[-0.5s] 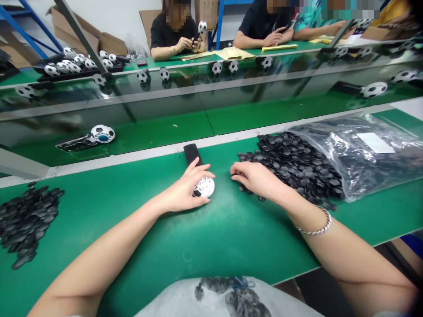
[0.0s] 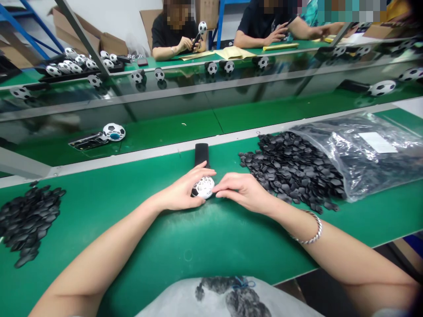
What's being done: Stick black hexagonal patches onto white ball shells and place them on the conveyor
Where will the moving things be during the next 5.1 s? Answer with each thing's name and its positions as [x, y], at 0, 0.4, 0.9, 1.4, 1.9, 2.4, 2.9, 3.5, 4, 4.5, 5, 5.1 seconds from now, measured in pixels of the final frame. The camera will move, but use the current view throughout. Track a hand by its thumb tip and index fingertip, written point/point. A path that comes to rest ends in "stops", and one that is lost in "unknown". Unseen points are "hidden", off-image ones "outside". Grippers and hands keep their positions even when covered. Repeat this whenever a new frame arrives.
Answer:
white ball shell with black handle: [204, 179] [202, 179] [205, 179] [200, 180] [207, 178] [208, 177] [209, 183] [208, 184] [195, 177] [214, 110] [220, 110] [222, 108]
black hexagonal patch: [213, 191] [208, 193] [207, 191] [206, 193] [199, 190] [199, 190] [196, 193] hidden hidden hidden hidden hidden
black hexagonal patch: hidden hidden hidden hidden [228, 173] [220, 179] [211, 194] [211, 192] hidden hidden hidden hidden
left hand: [202, 199]/[218, 175] [212, 201]/[218, 176] [209, 195]/[216, 170] [213, 202]/[216, 181] [202, 197]/[211, 175] [207, 198]/[211, 175] [210, 202]/[214, 178] [212, 195]/[214, 180] [203, 181]/[202, 169] [185, 156]/[193, 158] [192, 161]/[197, 159] [193, 162]/[197, 159]
right hand: [216, 193]/[213, 194] [211, 190]/[210, 193] [207, 189]/[213, 186] [238, 169]/[237, 168] [232, 174]/[227, 174] [224, 180]/[220, 179] [216, 193]/[212, 195] [212, 190]/[214, 187] [220, 182]/[212, 162] [226, 119]/[227, 124] [224, 116]/[233, 119] [227, 115]/[236, 118]

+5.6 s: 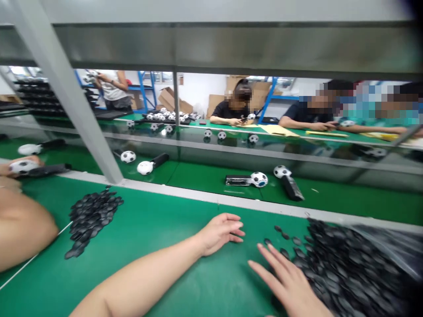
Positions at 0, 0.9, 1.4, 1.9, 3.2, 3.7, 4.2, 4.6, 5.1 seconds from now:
white ball shell with black handle: [150, 165] [167, 167] [176, 161] [255, 249] [272, 264] stops
black hexagonal patch: hidden [275, 257] [273, 254] [274, 271] [252, 268] hidden hidden hidden [248, 265]
left hand: [243, 226]/[240, 220] [183, 176]/[168, 166] [175, 168]/[168, 155] [241, 263]/[251, 228] [253, 272]/[248, 235] [255, 272]/[247, 236] [256, 274]/[250, 240] [251, 273]/[248, 237] [253, 271]/[250, 240]
right hand: [266, 312]/[253, 263] [284, 266]/[277, 257] [283, 263]/[274, 256] [283, 276]/[272, 272] [256, 269]/[257, 245] [254, 270]/[255, 243] [252, 270]/[255, 242] [252, 269]/[254, 242] [254, 265]/[253, 241]

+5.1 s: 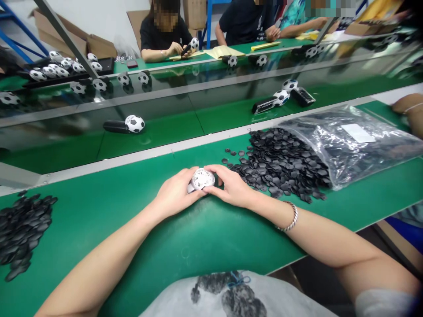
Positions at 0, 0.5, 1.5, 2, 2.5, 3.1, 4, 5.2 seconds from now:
white ball shell with black handle: [201, 180] [197, 181] [194, 181] [192, 181] [195, 183] [198, 182] [196, 181] [201, 184]
black hexagonal patch: [202, 189] [194, 190] [193, 189] [191, 189] [191, 191] hidden hidden hidden
black hexagonal patch: hidden [222, 164] [211, 185] [205, 190] [204, 192] [196, 197] [190, 195] [194, 197]
black hexagonal patch: hidden hidden hidden hidden hidden [222, 169] [210, 192] [207, 197]
left hand: [206, 191]/[203, 171] [185, 185]/[204, 168] [186, 185]/[204, 168] [209, 196]/[204, 169] [209, 198]/[205, 173] [202, 204]/[211, 178] [200, 201]/[209, 177] [214, 205]/[212, 183]
right hand: [206, 187]/[203, 171] [224, 165]/[219, 164] [214, 184]/[209, 186] [207, 191]/[207, 181] [211, 181]/[211, 170] [225, 170]/[220, 172] [212, 192]/[209, 193] [226, 166]/[228, 162]

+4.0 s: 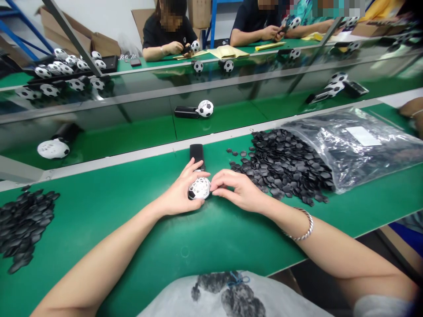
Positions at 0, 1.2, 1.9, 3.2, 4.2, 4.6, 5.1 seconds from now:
white ball shell with black handle: [199, 180] [205, 185] [197, 183] [198, 189] [191, 108] [245, 87] [245, 87]
black hexagonal patch: [211, 192] [208, 196] [192, 192] hidden hidden hidden hidden
left hand: [200, 201]/[210, 177] [215, 205]/[213, 183] [203, 198]/[208, 180] [204, 194]/[207, 180] [179, 158]/[182, 158] [186, 161]/[186, 158] [186, 156]/[180, 152]
right hand: [214, 191]/[210, 192] [228, 166]/[230, 162] [222, 174]/[218, 175] [204, 190]/[207, 184] [207, 118]/[209, 122] [220, 147]/[219, 138] [231, 177]/[227, 175]

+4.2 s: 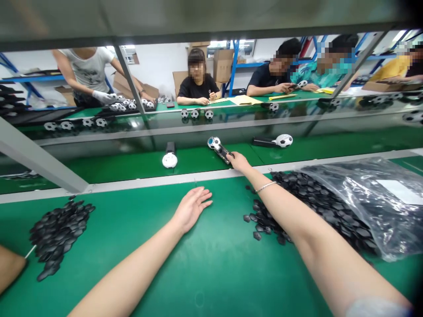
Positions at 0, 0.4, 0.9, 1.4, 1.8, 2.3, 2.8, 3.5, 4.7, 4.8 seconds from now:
white ball shell with black handle: [218, 148] [331, 151] stops
white ball shell with black handle: [170, 157] [170, 157] [170, 157] [198, 152] [216, 195] [233, 220] [244, 214] [248, 215] [241, 215] [241, 214]
black hexagonal patch: hidden hidden hidden hidden [248, 213] [249, 203] [244, 205] [234, 222] [219, 222] [219, 221]
left hand: [202, 189]/[204, 189] [209, 193]/[208, 189] [208, 188]/[202, 182] [199, 162]/[196, 151] [208, 209]/[205, 191] [207, 215]/[218, 210] [224, 223]/[225, 202] [233, 225]/[230, 200] [211, 213]/[234, 203] [211, 212]/[234, 203]
right hand: [228, 154]/[228, 157] [240, 183]/[238, 174] [250, 216]/[246, 213] [258, 218]/[250, 215] [253, 217]/[252, 216] [252, 205]/[248, 204] [248, 206]/[244, 207] [236, 222]/[233, 202] [248, 212]/[240, 208] [247, 210]/[240, 207]

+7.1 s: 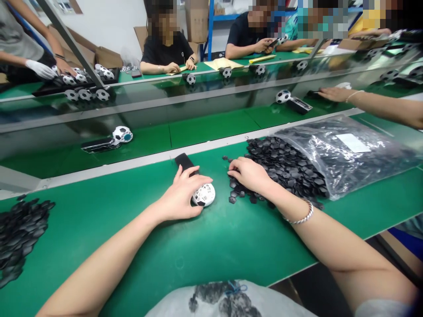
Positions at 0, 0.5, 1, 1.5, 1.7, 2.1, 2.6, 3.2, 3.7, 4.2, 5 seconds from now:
black hexagonal patch: [200, 203] [195, 197] [192, 196] hidden hidden hidden hidden hidden hidden hidden hidden
black hexagonal patch: hidden [230, 174] [213, 191] [220, 208] [220, 210] [213, 205] [209, 200] [207, 201] [205, 199] hidden hidden
left hand: [203, 208]/[213, 183] [202, 201]/[207, 177] [199, 202]/[209, 180] [205, 200]/[208, 179] [203, 200]/[206, 179] [202, 204]/[210, 183] [205, 206]/[211, 184] [208, 205]/[212, 183] [208, 204]/[213, 184] [204, 204]/[209, 181] [200, 201]/[210, 181]
right hand: [230, 171]/[231, 171] [230, 175]/[231, 176] [216, 190]/[212, 191] [219, 193]/[218, 193] [224, 218]/[219, 211] [217, 207]/[212, 210] [213, 200]/[210, 200] [208, 202]/[210, 185] [212, 189]/[211, 174] [231, 179]/[230, 177] [215, 192]/[212, 193]

